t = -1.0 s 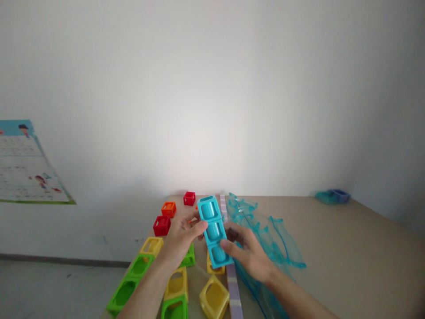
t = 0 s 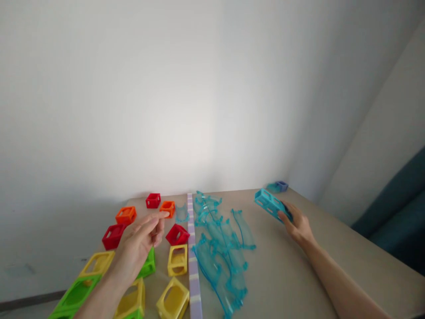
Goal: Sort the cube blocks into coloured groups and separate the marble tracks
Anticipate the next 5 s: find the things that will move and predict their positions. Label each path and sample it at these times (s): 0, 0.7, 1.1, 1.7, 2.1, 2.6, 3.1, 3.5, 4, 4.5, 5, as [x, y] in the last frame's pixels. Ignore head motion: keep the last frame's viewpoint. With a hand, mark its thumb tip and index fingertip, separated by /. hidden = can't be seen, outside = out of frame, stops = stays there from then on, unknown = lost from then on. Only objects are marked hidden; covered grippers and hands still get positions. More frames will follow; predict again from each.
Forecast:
red cube block: [177, 235] [177, 235] [177, 235] [177, 235] [177, 235] [177, 235] [177, 235] [177, 235] [176, 226] [181, 217] [180, 211]
red cube block: [114, 237] [114, 237] [114, 237] [114, 237] [114, 237] [114, 237] [114, 237] [114, 237] [114, 237] [114, 237] [122, 228]
yellow cube block: [178, 260] [178, 260] [178, 260] [178, 260] [178, 260] [178, 260] [178, 260] [173, 254] [169, 253] [166, 251] [166, 251]
green cube block: [147, 263] [147, 263] [147, 263] [147, 263] [147, 263] [147, 263] [147, 263] [147, 263] [151, 267] [151, 256] [152, 250]
left hand: [158, 218]/[166, 214] [145, 215]/[153, 213] [135, 215]/[144, 214] [128, 215]/[130, 222] [167, 228]/[170, 230] [175, 238]/[177, 245] [176, 239]/[178, 244] [175, 237]/[176, 241] [172, 234]/[174, 236] [168, 231]/[174, 218] [128, 230]/[130, 228]
right hand: [279, 212]/[276, 203] [283, 215]/[277, 208] [283, 218]/[276, 208] [281, 218]/[277, 210] [234, 211]/[226, 209] [189, 223]/[177, 220] [189, 221]/[182, 215] [189, 221]/[182, 213] [195, 213]/[189, 214] [180, 222]/[178, 213] [180, 213]/[179, 203]

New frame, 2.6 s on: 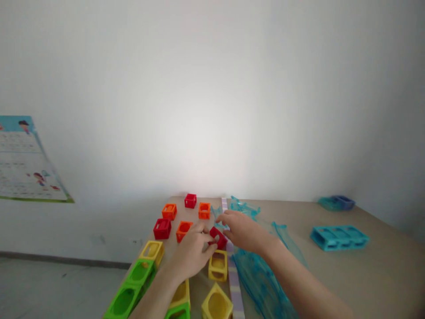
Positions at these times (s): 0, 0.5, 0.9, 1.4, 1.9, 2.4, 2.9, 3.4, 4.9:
red cube block: [218, 237] [218, 237] [218, 237] [216, 232] [221, 224] [222, 217] [224, 214] [234, 205] [224, 219]
red cube block: [162, 229] [162, 229] [162, 229] [162, 229] [162, 229] [169, 223] [177, 216] [185, 209] [207, 227]
yellow cube block: [218, 265] [218, 265] [214, 261] [212, 259] stops
green cube block: [196, 267] [196, 267] [196, 267] [199, 269] [197, 260] [195, 253] stops
left hand: [216, 244]/[217, 252] [217, 245]/[218, 251] [215, 243]/[216, 247] [212, 239]/[214, 241] [208, 236]/[214, 223] [173, 227]/[174, 225] [170, 229]/[175, 224] [182, 210]/[179, 201] [205, 219]/[206, 211]
right hand: [229, 231]/[217, 226] [228, 228]/[220, 221] [227, 229]/[220, 218] [233, 221]/[227, 221] [220, 228]/[218, 218] [221, 219]/[220, 209] [223, 214]/[220, 203] [238, 198]/[226, 202] [221, 206]/[220, 220]

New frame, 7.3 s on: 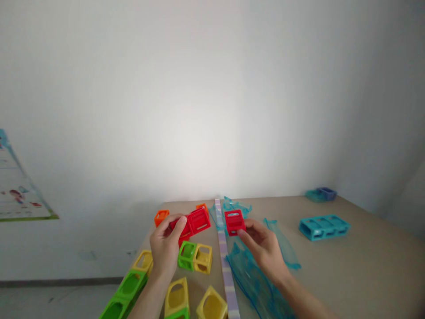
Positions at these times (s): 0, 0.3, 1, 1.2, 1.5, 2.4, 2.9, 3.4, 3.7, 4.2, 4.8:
red cube block: [199, 221] [206, 226] [218, 229] [213, 227] [221, 240] [223, 242] [221, 240] [222, 241] [220, 244] [225, 244] [286, 228]
red cube block: [182, 229] [190, 231] [198, 231] [193, 231] [201, 237] [202, 243] [200, 241] [200, 242] [199, 242] [209, 248] [268, 226]
red cube block: [234, 222] [232, 227] [239, 227] [234, 223] [243, 243] [243, 241] [243, 239] [244, 240] [242, 244] [241, 243] [305, 228]
left hand: [184, 218]/[182, 216] [192, 222]/[191, 222] [208, 242]/[200, 221] [203, 241]/[196, 221] [210, 253]/[201, 227] [214, 256]/[208, 229] [214, 252]/[207, 224] [214, 254]/[210, 231] [211, 242]/[208, 227] [219, 259]/[215, 231] [212, 250]/[209, 223]
right hand: [239, 229]/[237, 229] [239, 232]/[236, 236] [237, 240]/[244, 217] [235, 245]/[240, 213] [234, 259]/[234, 232] [234, 246]/[236, 220] [233, 253]/[241, 219] [233, 253]/[241, 225] [239, 242]/[235, 229] [232, 255]/[221, 245] [295, 238]/[291, 237]

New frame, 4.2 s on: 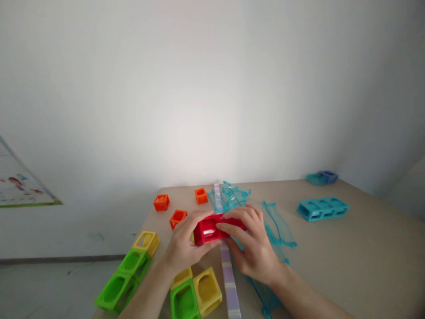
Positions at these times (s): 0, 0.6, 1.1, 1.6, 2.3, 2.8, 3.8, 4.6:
red cube block: [222, 226] [284, 210] [359, 239] [354, 242] [347, 236] [353, 242] [346, 231] [344, 227]
red cube block: [207, 230] [266, 209] [338, 237] [335, 238] [326, 235] [332, 240] [326, 229] [326, 228]
red cube block: [238, 225] [304, 210] [385, 242] [377, 243] [373, 233] [382, 239] [373, 229] [358, 228]
left hand: [216, 240]/[212, 214] [209, 232]/[206, 206] [205, 228]/[202, 205] [203, 225]/[199, 204] [202, 225]/[201, 206] [203, 228]/[202, 207] [205, 227]/[205, 208] [184, 207]/[184, 202]
right hand: [229, 236]/[217, 227] [293, 220]/[289, 219] [376, 241]/[362, 240] [317, 208]/[308, 199] [311, 210]/[307, 197] [317, 213]/[310, 201] [316, 207]/[310, 197] [312, 197]/[308, 189]

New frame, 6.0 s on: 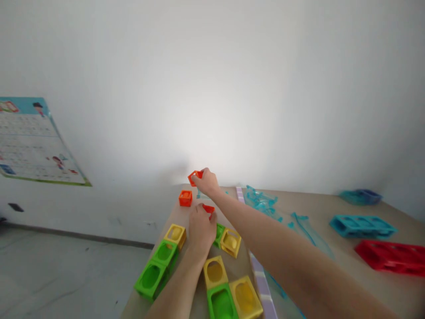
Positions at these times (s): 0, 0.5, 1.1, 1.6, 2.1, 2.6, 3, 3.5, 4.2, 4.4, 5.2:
orange cube block: [208, 210] [211, 212] [208, 213] [212, 212] [216, 204] [257, 222] [254, 225] [250, 232] [253, 229] [257, 229] [251, 222]
orange cube block: [196, 178] [209, 177] [171, 198] [191, 188] [276, 200] [304, 217] [296, 221] [292, 229] [285, 223] [283, 225] [289, 232]
orange cube block: [185, 198] [185, 198] [185, 201] [211, 205] [251, 211] [261, 226] [255, 223] [249, 236] [240, 219] [244, 223] [248, 223]
left hand: [212, 211]/[207, 208] [211, 208]/[209, 209] [211, 209]/[210, 208] [212, 207]/[209, 204] [213, 202]/[209, 195] [242, 221]/[236, 211] [249, 231]/[240, 215] [247, 239]/[247, 221] [242, 230]/[242, 213] [244, 233]/[247, 217] [235, 212]/[233, 203]
right hand: [196, 176]/[202, 175] [204, 173]/[207, 175] [170, 199]/[177, 195] [187, 187]/[195, 183] [282, 192]/[264, 195] [305, 210]/[285, 209] [297, 217]/[273, 208] [292, 220]/[269, 218] [274, 223]/[268, 213] [271, 237]/[269, 214] [274, 231]/[274, 219]

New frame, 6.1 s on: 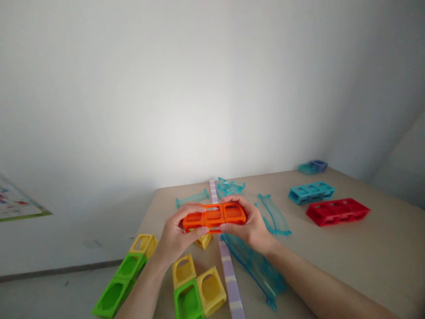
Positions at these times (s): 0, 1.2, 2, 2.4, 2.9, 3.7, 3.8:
orange cube block: [193, 222] [193, 222] [188, 217] [188, 215] [205, 219] [356, 246] [356, 246]
orange cube block: [234, 214] [233, 214] [231, 213] [229, 210] [229, 216] [398, 242] [398, 242]
orange cube block: [213, 217] [214, 218] [209, 215] [209, 212] [221, 217] [376, 244] [376, 244]
left hand: [206, 227]/[204, 211] [207, 229]/[201, 210] [203, 225]/[194, 207] [204, 222]/[194, 208] [207, 231]/[202, 206] [196, 218]/[199, 206] [195, 218]/[199, 206]
right hand: [220, 228]/[225, 203] [225, 217]/[223, 201] [221, 232]/[225, 207] [221, 223]/[225, 198] [228, 219]/[218, 202] [389, 246]/[359, 217] [374, 232]/[351, 207]

